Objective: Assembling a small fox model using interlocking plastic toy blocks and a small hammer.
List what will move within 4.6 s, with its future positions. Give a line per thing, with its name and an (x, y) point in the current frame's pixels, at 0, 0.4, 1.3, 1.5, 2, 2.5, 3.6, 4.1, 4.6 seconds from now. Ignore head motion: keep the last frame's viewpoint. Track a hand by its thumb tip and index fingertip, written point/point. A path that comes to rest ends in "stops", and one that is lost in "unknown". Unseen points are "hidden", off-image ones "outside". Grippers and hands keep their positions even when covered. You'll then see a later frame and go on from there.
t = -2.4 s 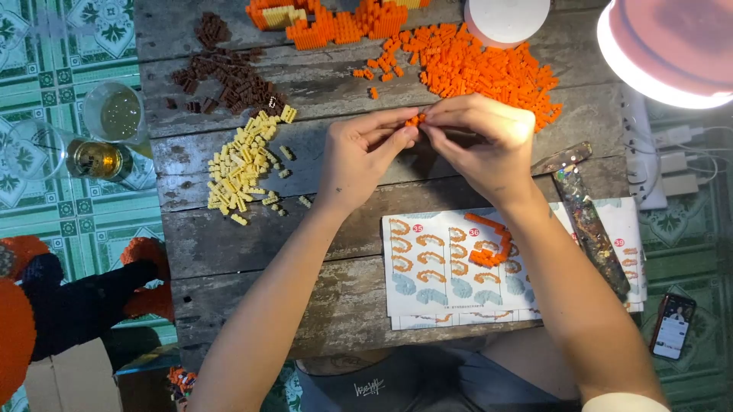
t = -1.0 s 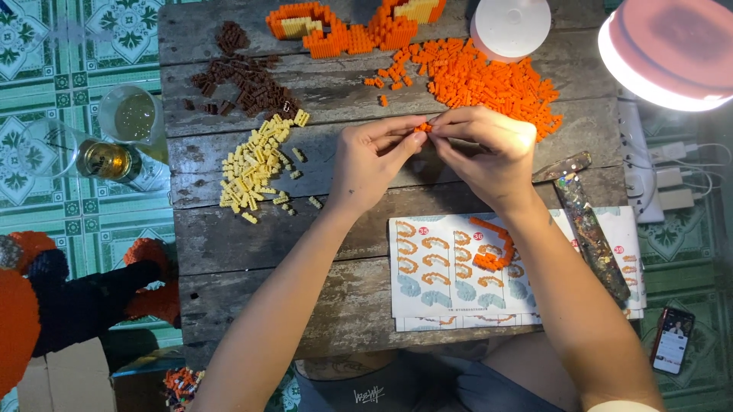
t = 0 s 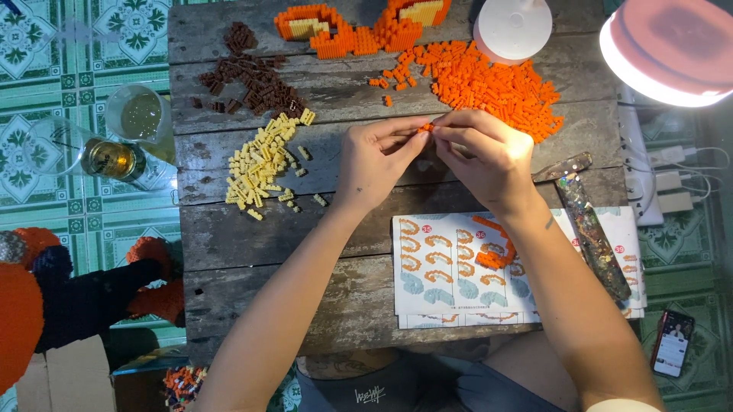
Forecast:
small orange block cluster: (427, 127) (427, 127) (450, 160) (446, 158) (437, 157) (428, 155) stops
curved orange block assembly: (498, 243) (498, 243) (498, 243) (494, 242) (470, 166) (461, 166) (470, 167) stops
left hand: (425, 134)/(427, 116) (426, 134)/(428, 116) (451, 161)/(449, 161) (447, 161)/(443, 158) (438, 155)/(431, 153) (433, 159)/(432, 143) (430, 160)/(431, 151) stops
right hand: (433, 136)/(435, 131) (435, 135)/(435, 130) (481, 223)/(482, 210) (483, 230)/(481, 222) (463, 146)/(466, 144) (453, 152)/(450, 147) stops

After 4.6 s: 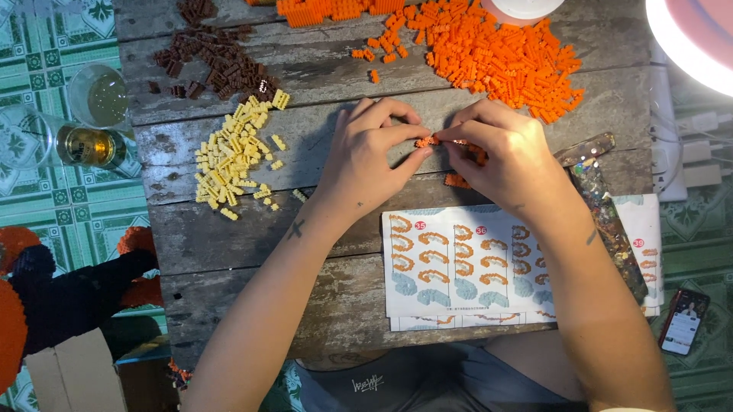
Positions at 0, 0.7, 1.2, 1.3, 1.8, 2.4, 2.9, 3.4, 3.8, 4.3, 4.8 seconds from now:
narrow yellow brick: (300, 196) (300, 196) (300, 196) (300, 196) (300, 196) (300, 196) (325, 185) (383, 175) stops
narrow yellow brick: (278, 142) (278, 142) (278, 142) (278, 142) (278, 142) (278, 142) (278, 142) (278, 142) (285, 146) (379, 176) (379, 176)
left hand: (423, 148)/(425, 139) (409, 138)/(424, 132) (420, 143)/(426, 139) (419, 140)/(426, 138) (358, 110)/(368, 87) (282, 189)/(289, 177) (322, 190)/(321, 190) (356, 169)/(363, 157) (281, 156)/(284, 153) (258, 197)/(269, 193) (276, 211)/(279, 210)
right hand: (451, 143)/(449, 139) (470, 131)/(455, 123) (451, 144)/(447, 132) (449, 144)/(447, 132) (447, 142)/(440, 134) (443, 142)/(440, 131) stops

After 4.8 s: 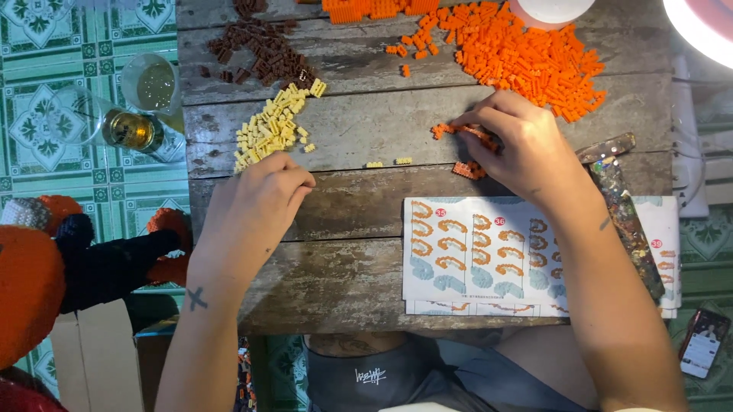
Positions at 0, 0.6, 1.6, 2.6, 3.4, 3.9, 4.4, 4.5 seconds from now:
small yellow brick: hidden hidden hidden hidden (348, 145) (380, 150) stops
left hand: (305, 189)/(307, 189) (360, 169)/(372, 160) (273, 134)/(284, 126) (298, 142)/(294, 144) (341, 147)/(338, 152) (377, 153)/(374, 154) (280, 86)/(281, 88) (284, 89)/(279, 87)

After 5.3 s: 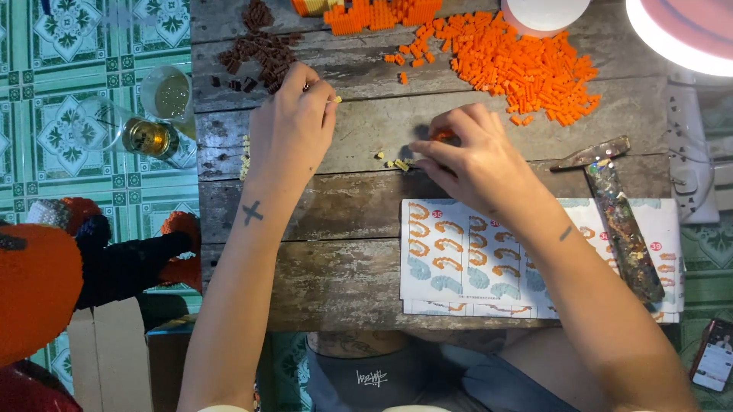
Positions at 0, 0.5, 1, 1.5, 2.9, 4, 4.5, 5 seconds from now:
narrow yellow brick: (411, 161) (418, 160) (413, 152) (411, 151) (413, 149) hidden (399, 136) (404, 142)
narrow yellow brick: (337, 100) (396, 135) (403, 149) (404, 151) (405, 149) hidden (390, 138) (391, 142)
left hand: (329, 101)/(324, 101) (386, 138)/(391, 139) (399, 150)/(408, 144) (398, 149)/(407, 143) (400, 151)/(408, 143) (400, 149)/(409, 143) (384, 137)/(403, 128) (394, 139)/(403, 137)
right hand: (421, 163)/(416, 146) (435, 161)/(426, 151) (431, 156)/(423, 149) (428, 154)/(424, 151) (427, 152)/(428, 148) (428, 158)/(427, 156) (392, 170)/(397, 164) (429, 138)/(428, 137)

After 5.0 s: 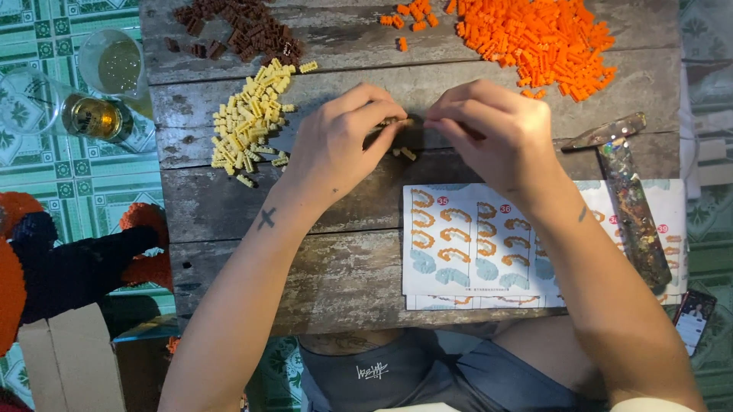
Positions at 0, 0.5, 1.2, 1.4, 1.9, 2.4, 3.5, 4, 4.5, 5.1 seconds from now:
left hand: (393, 118)/(404, 115) (412, 121)/(416, 110) (417, 122)/(423, 113) (418, 122)/(424, 112) (418, 124)/(422, 107) (417, 123)/(423, 108) (418, 124)/(424, 110) (417, 123)/(424, 107) (403, 114)/(410, 110) (396, 126)/(407, 125)
right hand: (434, 116)/(434, 115) (429, 117)/(437, 113) (432, 126)/(437, 119) (432, 125)/(439, 115) (435, 125)/(438, 113) (436, 127)/(440, 115) (430, 126)/(436, 115) (436, 127)/(435, 114) (424, 131)/(425, 118) (424, 141)/(423, 137)

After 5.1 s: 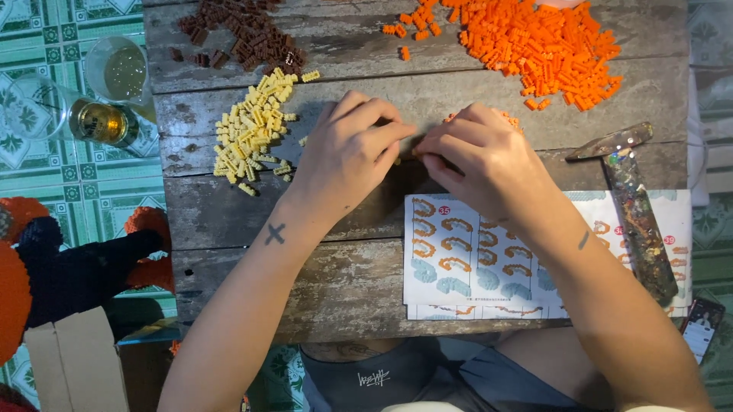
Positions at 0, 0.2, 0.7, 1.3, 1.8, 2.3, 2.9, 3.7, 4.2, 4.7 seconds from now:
narrow yellow brick: (417, 151) (419, 147) (416, 142) (413, 136) (413, 136) (413, 136) hidden hidden hidden hidden
narrow yellow brick: (392, 131) (392, 132) (392, 134) (386, 142) (387, 142) (387, 142) (387, 134) (424, 122) stops
left hand: (399, 136)/(410, 136) (399, 136)/(407, 140) (399, 132)/(404, 129) (403, 139)/(408, 134) (405, 139)/(410, 134) (405, 138)/(411, 134) (403, 128)/(418, 119) (425, 133)/(429, 111) (428, 135)/(429, 114) (427, 139)/(427, 116)
right hand: (426, 151)/(426, 147) (431, 150)/(434, 145) (434, 149)/(433, 146) (432, 147)/(429, 145) (429, 146)/(428, 142) (433, 149)/(429, 141) (440, 131)/(430, 118) (438, 120)/(439, 102) (439, 122)/(442, 105) (433, 127)/(436, 106)

